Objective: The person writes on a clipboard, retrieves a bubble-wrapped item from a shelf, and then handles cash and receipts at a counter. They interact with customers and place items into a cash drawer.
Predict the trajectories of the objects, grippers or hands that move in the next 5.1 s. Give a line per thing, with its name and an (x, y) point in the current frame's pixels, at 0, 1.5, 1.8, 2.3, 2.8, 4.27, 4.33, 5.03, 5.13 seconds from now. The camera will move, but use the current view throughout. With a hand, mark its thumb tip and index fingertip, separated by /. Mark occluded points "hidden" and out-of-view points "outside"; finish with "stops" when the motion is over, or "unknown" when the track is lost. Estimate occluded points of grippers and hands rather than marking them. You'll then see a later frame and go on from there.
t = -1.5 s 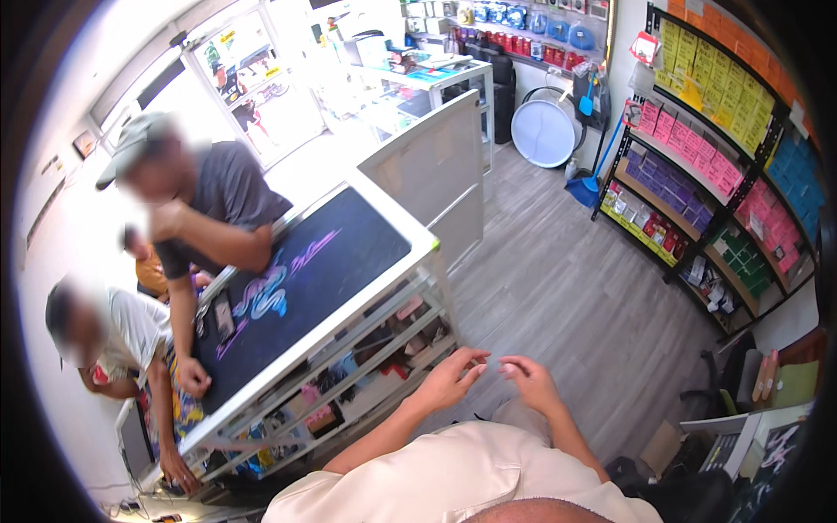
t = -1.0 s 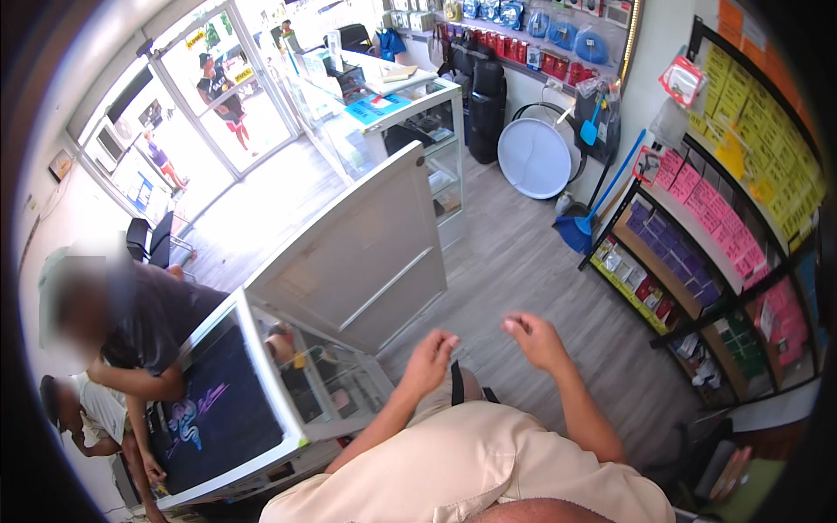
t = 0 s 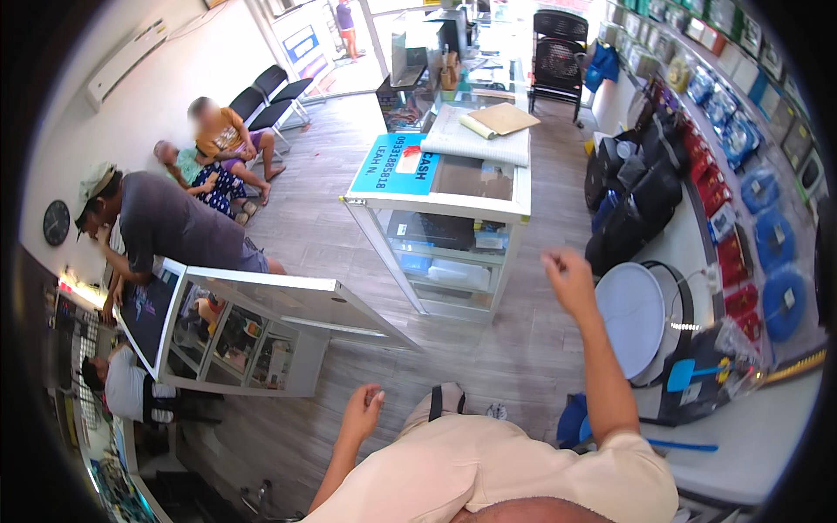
white printed job order slip: hidden (467, 49) (446, 173) (351, 521) outside outside outside outside hidden
left hand: (385, 395)/(381, 389) (506, 380)/(508, 385) (473, 379)/(466, 366) outside/(345, 514) outside outside outside unknown
right hand: (546, 261)/(547, 255) (486, 39)/(478, 40) (485, 200)/(468, 198) (348, 520)/(324, 512) outside outside outside outside unknown

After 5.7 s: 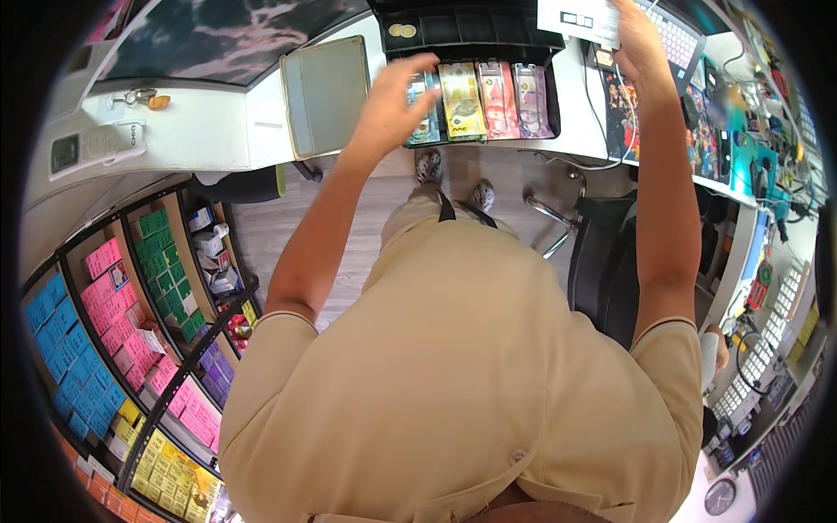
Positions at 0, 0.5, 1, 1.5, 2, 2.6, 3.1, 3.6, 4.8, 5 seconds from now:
white printed job order slip: (578, 16) (615, 57) (610, 138) (660, 210) (647, 181) (628, 153) (655, 159) (681, 198) (711, 254) (709, 272)
yellow banknote: (462, 99) (460, 84) (440, 72) (440, 76) (436, 68) (400, 75) (413, 74) (431, 70) (435, 69) (447, 76)
left hand: (435, 95)/(427, 54) (452, 102)/(455, 93) (428, 78)/(418, 48) (431, 77)/(439, 63) (434, 62)/(424, 58) (391, 56)/(393, 50) (418, 41)/(416, 47) (435, 49)/(437, 38) (441, 47)/(447, 37) (454, 51)/(455, 44)
right hand: outside (641, 51)/(623, 43) (630, 141)/(605, 131) (672, 224)/(656, 203) (662, 191)/(640, 173) (647, 158)/(621, 145) (674, 168)/(649, 150) (694, 214)/(677, 192) (703, 276)/(705, 262) (707, 292)/(707, 274)

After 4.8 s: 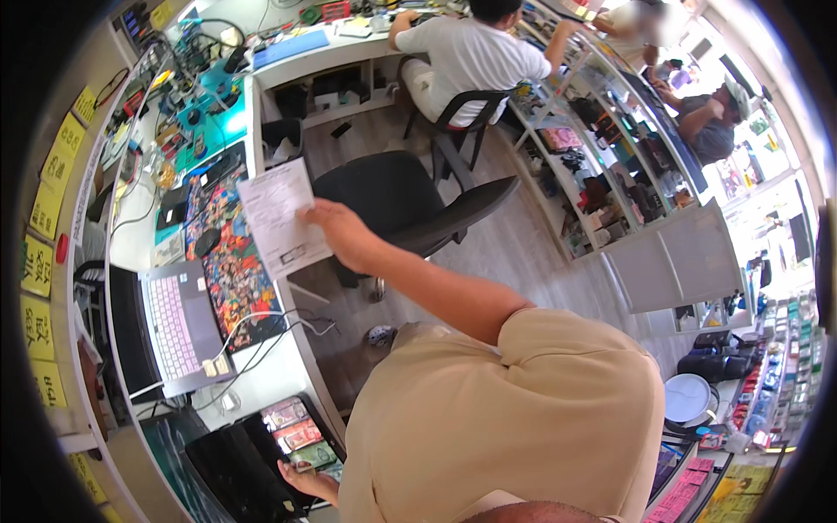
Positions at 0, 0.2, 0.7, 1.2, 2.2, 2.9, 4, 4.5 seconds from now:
white printed job order slip: (284, 217) (303, 198) (319, 185) (459, 205) (669, 265) (709, 367) (744, 311) (758, 304)
yellow banknote: (302, 467) (304, 458) (299, 436) (360, 289) (655, 260) (729, 294) hidden hidden
left hand: (285, 466)/(276, 460) (284, 457)/(278, 452) (274, 424)/(269, 418) (381, 274)/(378, 261) (662, 268)/(657, 266) (731, 304)/(729, 303) (749, 286)/(745, 281) (766, 289)/(761, 285)
right hand: (310, 211)/(298, 211) (321, 190)/(308, 192) (341, 174)/(324, 179) (496, 199)/(466, 198) (674, 279)/(663, 274) (720, 369)/(714, 365) (751, 300)/(746, 303) (764, 290)/(760, 287)

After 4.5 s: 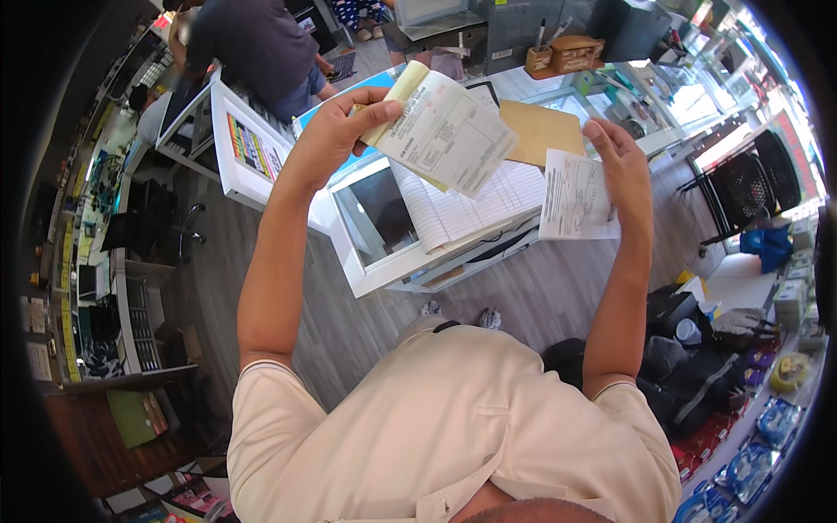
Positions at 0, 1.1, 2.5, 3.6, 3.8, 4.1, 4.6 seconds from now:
white printed job order slip: (578, 196) (409, 214) (545, 190) (495, 123) stops
receipt pad with yellow copies: (442, 131) (415, 128) (445, 136) (415, 160) (417, 162) (419, 161) (427, 160)
left hand: (401, 104)/(400, 103) (346, 156)/(340, 145) (420, 73)/(423, 80) (406, 143)/(378, 140) (411, 148)/(385, 147) (413, 148)/(387, 145) (419, 148)/(395, 150)
right hand: (587, 125)/(589, 124) (435, 137)/(447, 94) (495, 92)/(489, 80) (454, 200)/(437, 181) (443, 208)/(430, 190) (440, 199)/(436, 189) (457, 190)/(453, 183)

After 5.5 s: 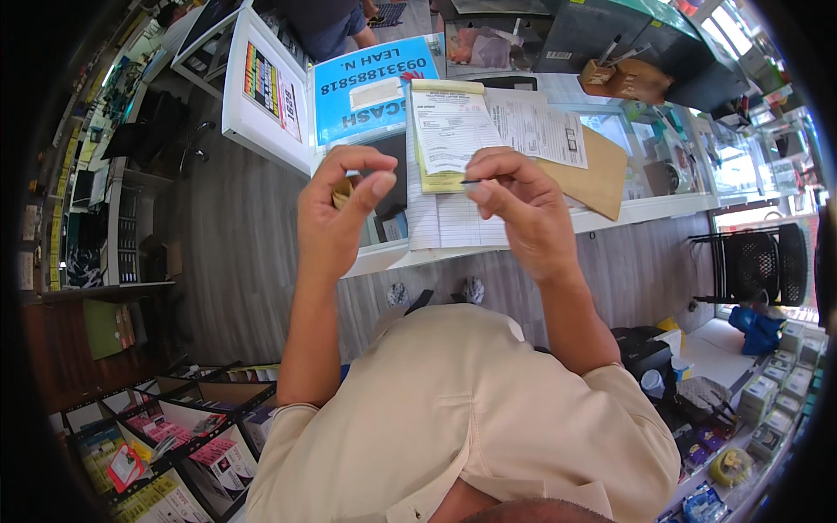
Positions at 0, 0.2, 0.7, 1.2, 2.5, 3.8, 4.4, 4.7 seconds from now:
yellow banknote: (341, 195) (286, 263) (166, 291) (144, 238) (130, 83) hidden (184, 2) (186, 4)
small black SIM tray: (471, 182) (320, 231) (163, 267) (131, 215) (135, 75) outside stops
left hand: (394, 184)/(385, 160) (326, 248)/(320, 228) (167, 275)/(171, 273) (132, 219)/(136, 216) (133, 74)/(137, 75) (184, 0)/outside stops
right hand: (473, 192)/(471, 174) (329, 241)/(326, 225) (166, 267)/(167, 253) (132, 213)/(133, 211) (138, 73)/(138, 70) outside outside outside

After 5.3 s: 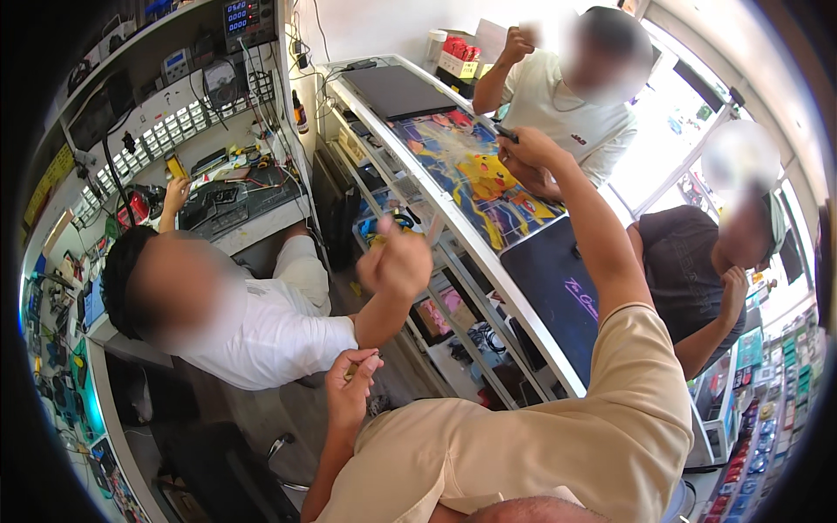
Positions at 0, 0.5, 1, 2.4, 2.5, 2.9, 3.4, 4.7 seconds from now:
yellow banknote: (352, 371) (365, 376) (378, 380) (371, 322) (372, 324) (379, 313) hidden (346, 342)
small black SIM tray: (378, 353) (384, 319) (393, 326) (409, 320) (409, 319) (417, 317) (429, 299) hidden
blue smartphone: (506, 132) (598, 277) (460, 371) (441, 351) (440, 353) (442, 353) (452, 342) (543, 253)
left hand: (373, 359)/(375, 359) (373, 323)/(379, 317) (384, 334)/(392, 329) (407, 321)/(405, 321) (407, 323)/(406, 323) (416, 320)/(410, 321) (423, 296)/(424, 303) (338, 300)/(352, 296)
right hand: (498, 144)/(504, 141) (632, 246)/(601, 225) (502, 311)/(447, 341) (448, 314)/(435, 311) (447, 317)/(435, 315) (448, 318)/(439, 316) (464, 303)/(450, 303) (556, 219)/(545, 224)

